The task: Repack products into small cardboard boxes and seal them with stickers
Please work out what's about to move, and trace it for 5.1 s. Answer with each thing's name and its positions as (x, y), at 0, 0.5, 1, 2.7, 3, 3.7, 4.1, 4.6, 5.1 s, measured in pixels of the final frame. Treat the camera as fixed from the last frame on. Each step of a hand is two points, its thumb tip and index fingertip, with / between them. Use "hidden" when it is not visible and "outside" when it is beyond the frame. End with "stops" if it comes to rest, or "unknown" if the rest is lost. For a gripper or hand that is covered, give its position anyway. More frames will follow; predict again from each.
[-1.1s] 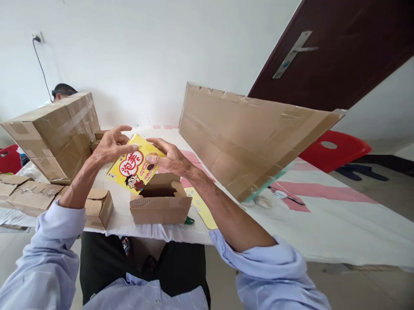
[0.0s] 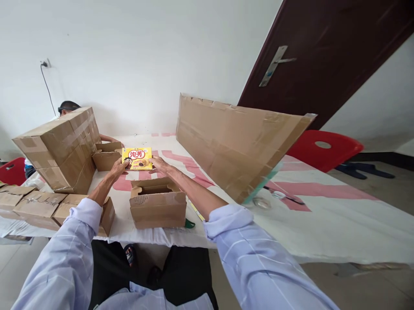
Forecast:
yellow snack box: (137, 158) (137, 158) (128, 150) hidden hidden hidden hidden hidden hidden
small cardboard box: (158, 205) (158, 205) (158, 205) hidden (115, 149) stops
small cardboard box with notched flaps: (97, 215) (97, 215) (97, 215) (97, 215) (97, 215) (120, 207) (139, 205) (140, 208) (139, 209)
green utility knife: (190, 224) (190, 224) (190, 224) (190, 224) (190, 224) (183, 219) (190, 205) (155, 198) (145, 193)
left hand: (131, 160)/(130, 162) (132, 158)/(131, 160) (115, 157)/(109, 141) unknown
right hand: (145, 161)/(142, 159) (141, 157)/(142, 154) (164, 169)/(166, 152) (176, 200)/(174, 202) (185, 212)/(184, 210) (185, 223)/(185, 220) (190, 208)/(187, 206) (153, 197)/(153, 199) (144, 192)/(144, 195)

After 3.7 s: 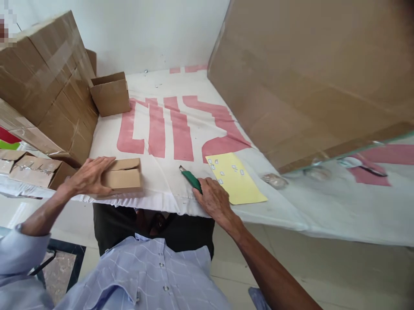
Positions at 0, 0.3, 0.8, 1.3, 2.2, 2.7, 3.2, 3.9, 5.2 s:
small cardboard box with notched flaps: (120, 176) (144, 176) (145, 178) (143, 180) (144, 178) (144, 174) (139, 177) (143, 180) (143, 179)
green utility knife: (192, 180) (208, 169) (164, 167) (151, 162) (137, 163) (194, 171) (192, 179) (187, 191) (187, 191)
left hand: (111, 190)/(118, 162) (130, 180)/(126, 158) (121, 183)/(113, 175) (124, 185)/(119, 175) (124, 185)/(122, 168) (127, 191)/(122, 162) (129, 195)/(123, 165) (112, 197)/(119, 166) (128, 202)/(118, 162)
right hand: (196, 188)/(196, 184) (210, 177)/(204, 173) (162, 171)/(162, 171) (150, 163)/(150, 165) (139, 164)/(141, 168) (195, 174)/(194, 172) (142, 180)/(137, 172) (146, 211)/(150, 214) (146, 184)/(132, 175)

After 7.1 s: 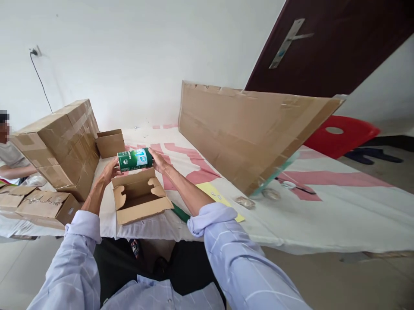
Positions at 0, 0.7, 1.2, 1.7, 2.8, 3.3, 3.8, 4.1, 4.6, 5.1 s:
small cardboard box with notched flaps: (140, 198) (140, 198) (144, 198) (138, 191) hidden (111, 146) (113, 154) stops
green cylindrical can: (135, 159) (131, 144) (110, 148) (112, 159) hidden hidden hidden hidden hidden hidden
small taped cardboard box: (47, 208) (47, 208) (47, 208) (47, 208) (47, 208) (47, 208) (47, 208) (67, 212) (89, 212) (116, 209)
green utility knife: (181, 214) (181, 214) (181, 214) (181, 214) (173, 200) (176, 199) (176, 209) stops
left hand: (121, 157)/(123, 159) (121, 147)/(118, 140) (104, 162)/(89, 143) (112, 158)/(101, 155) unknown

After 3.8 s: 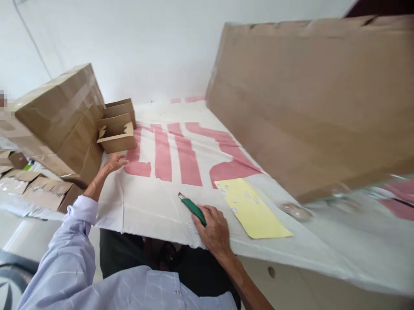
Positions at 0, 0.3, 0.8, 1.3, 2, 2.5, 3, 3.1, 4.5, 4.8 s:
small taped cardboard box: (52, 195) (69, 203) (92, 202) (121, 202) (154, 202) (156, 205) (156, 203) stops
green utility knife: (193, 209) (194, 213) (195, 213) (195, 210) (195, 195) (164, 202) (181, 189) (194, 183) (219, 201) (222, 204)
left hand: (131, 160)/(128, 157) (81, 194)/(75, 177) (94, 209)/(88, 189) (109, 208)/(101, 181) (133, 213)/(125, 200) (135, 216)/(129, 193) stops
right hand: (196, 214)/(196, 207) (197, 219)/(197, 212) (197, 218)/(197, 211) (198, 216)/(197, 210) (203, 201)/(198, 200) (168, 201)/(164, 201) (181, 187)/(185, 190) (192, 184)/(193, 185) (220, 200)/(214, 202) (222, 201)/(214, 200)

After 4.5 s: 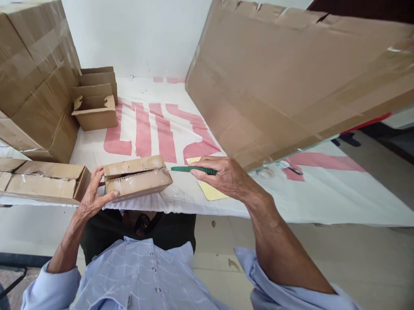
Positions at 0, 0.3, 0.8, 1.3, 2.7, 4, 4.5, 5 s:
green utility knife: (194, 170) (197, 172) (211, 159) (181, 179) stops
left hand: (118, 191)/(112, 170) (117, 190)/(111, 170) (117, 191)/(112, 170) (117, 189)/(117, 172) (128, 188)/(119, 163) (128, 169)/(126, 149) (126, 155)/(127, 155) (127, 157)/(129, 158)
right hand: (193, 170)/(188, 173) (195, 170)/(188, 170) (204, 162)/(197, 158) (176, 171)/(174, 166) (163, 160)/(169, 161) (159, 166)/(154, 155) (157, 154)/(156, 156) (156, 150)/(161, 157)

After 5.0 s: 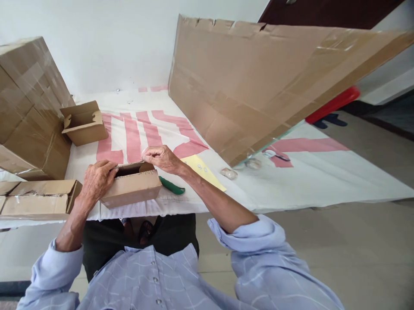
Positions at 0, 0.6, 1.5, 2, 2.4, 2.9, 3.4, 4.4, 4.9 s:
small taped cardboard box: (131, 184) (132, 186) (140, 179) (114, 182) stops
crumpled ball of clear tape: (228, 173) (228, 173) (228, 173) (228, 173) (228, 173) (238, 163) (271, 165) (224, 195) (192, 191)
strip of clear tape: hidden (141, 163) (152, 147) (189, 156) (237, 194) (263, 205) (297, 200) (247, 208) hidden
left hand: (116, 168)/(119, 168) (116, 173)/(120, 172) (121, 193)/(123, 171) (119, 171)/(121, 153) (213, 149)/(214, 147) (233, 166)/(234, 163) (275, 174)/(269, 160) (219, 205)/(202, 183) (201, 204)/(187, 185)
right hand: (141, 159)/(147, 165) (143, 157)/(149, 162) (149, 133)/(152, 139) (193, 151)/(186, 158) (240, 192)/(232, 195) (272, 202)/(261, 204) (306, 202)/(291, 203) (277, 210)/(250, 206) (240, 222)/(235, 229)

